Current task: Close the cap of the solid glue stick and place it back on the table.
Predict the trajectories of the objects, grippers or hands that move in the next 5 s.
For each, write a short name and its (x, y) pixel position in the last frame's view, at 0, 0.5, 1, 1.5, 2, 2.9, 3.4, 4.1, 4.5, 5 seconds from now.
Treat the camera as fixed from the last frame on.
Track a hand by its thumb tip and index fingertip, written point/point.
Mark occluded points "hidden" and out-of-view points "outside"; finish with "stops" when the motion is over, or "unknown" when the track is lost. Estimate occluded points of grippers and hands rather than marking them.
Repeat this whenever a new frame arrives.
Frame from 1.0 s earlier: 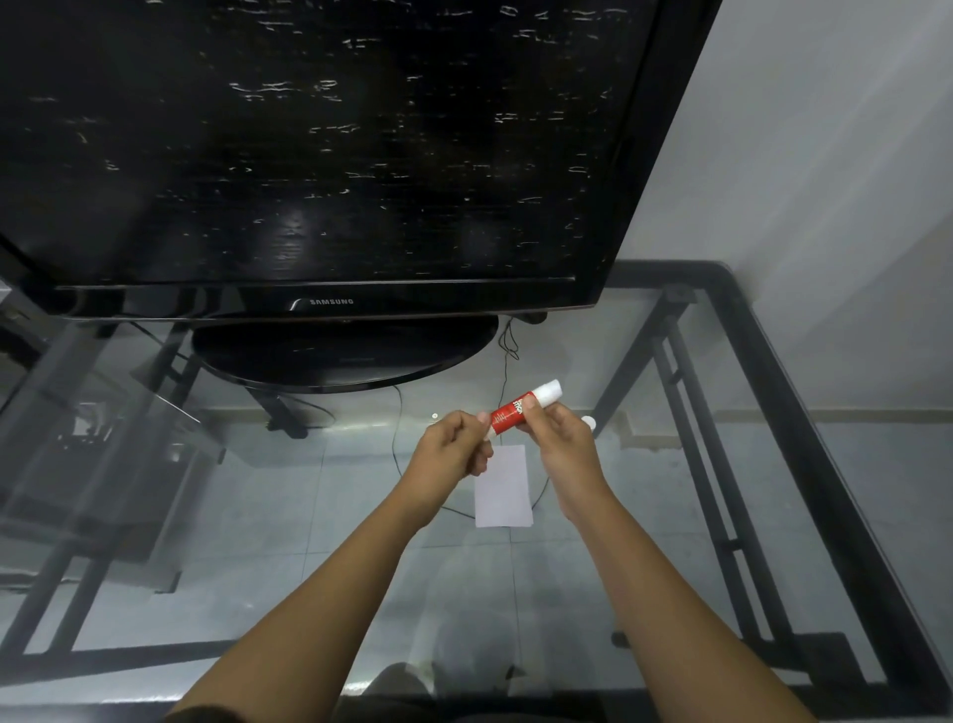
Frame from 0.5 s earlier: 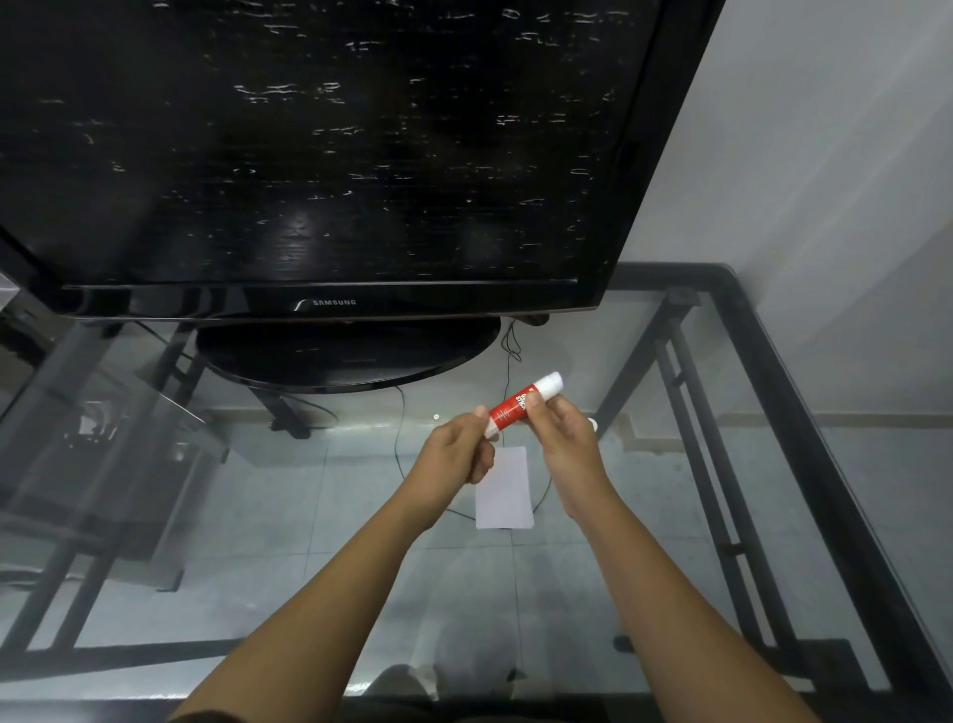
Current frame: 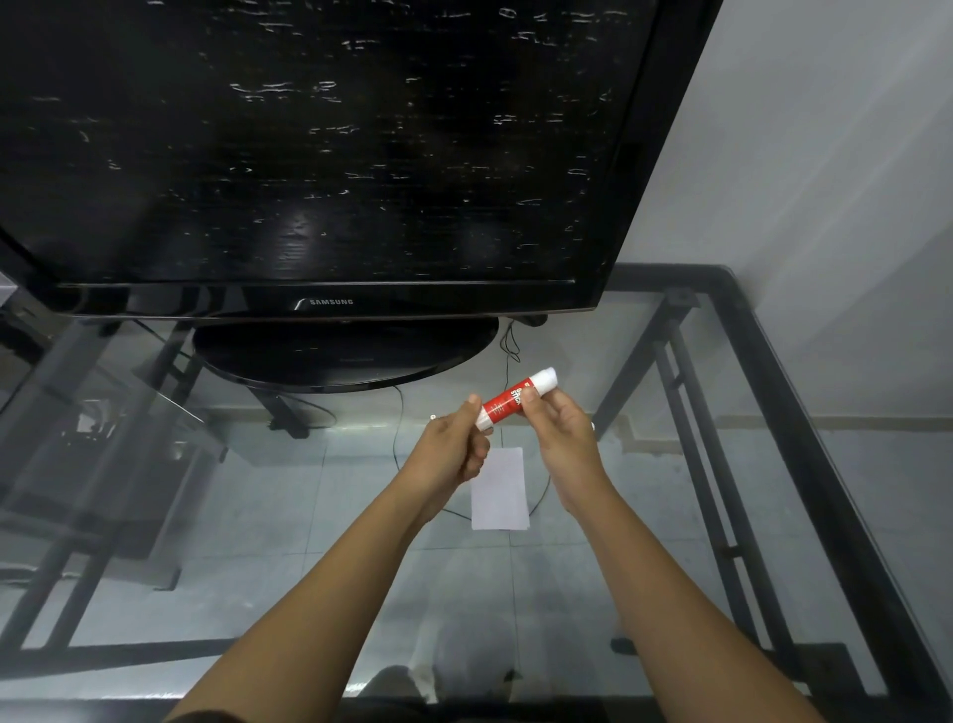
red and white glue stick: (514, 400) (516, 396) (519, 392) (515, 391) (514, 393) (513, 391) (513, 388) (503, 393) (493, 393) (516, 404)
white glue stick cap: (588, 426) (588, 426) (588, 426) (588, 426) (588, 426) (588, 426) (588, 426) (588, 426) (580, 428) (567, 384)
left hand: (477, 398)/(493, 436) (483, 394)/(494, 415) (493, 398)/(491, 402) (486, 394)/(492, 398) (483, 392)/(494, 415) (474, 386)/(493, 411) (472, 379)/(487, 396) (496, 414)/(480, 387) (483, 415)/(470, 391) (508, 426)/(497, 398)
right hand: (519, 391)/(512, 387) (528, 387)/(516, 384) (531, 384)/(520, 383) (524, 383)/(516, 379) (521, 385)/(514, 381) (522, 384)/(515, 377) (524, 380)/(518, 371) (574, 423)/(584, 403) (584, 433)/(582, 411) (559, 390)/(563, 379)

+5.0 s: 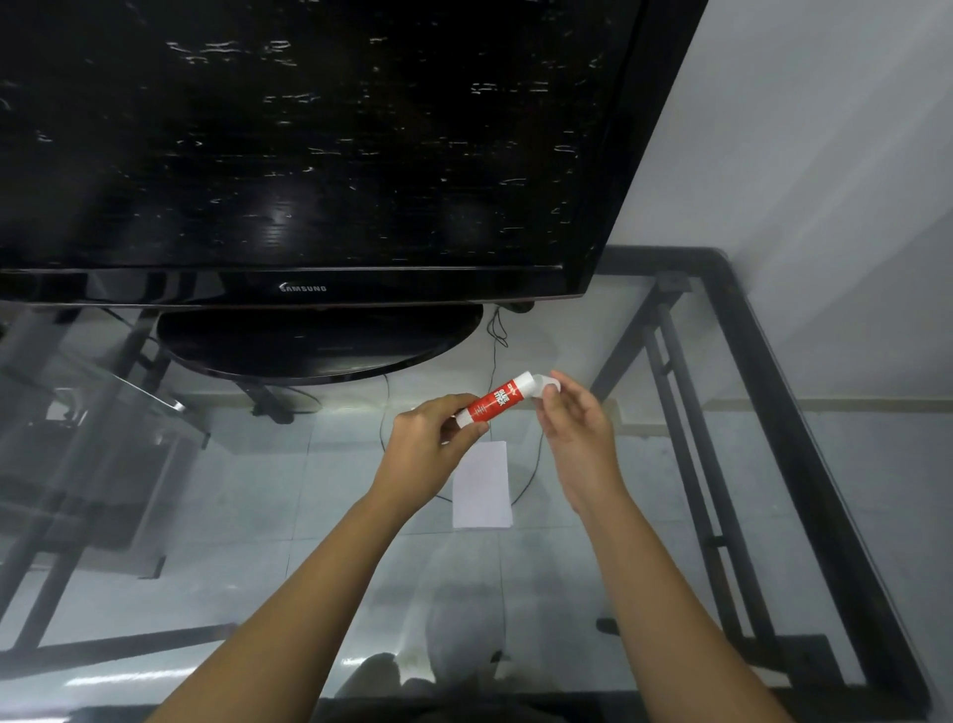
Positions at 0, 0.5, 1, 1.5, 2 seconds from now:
red and white glue stick: (496, 401) (497, 413) (497, 408) (502, 407) (526, 402)
right hand: (541, 386)/(546, 374) (529, 398)/(535, 382) (530, 397)/(539, 379) (532, 397)/(534, 380) (522, 402)/(529, 392)

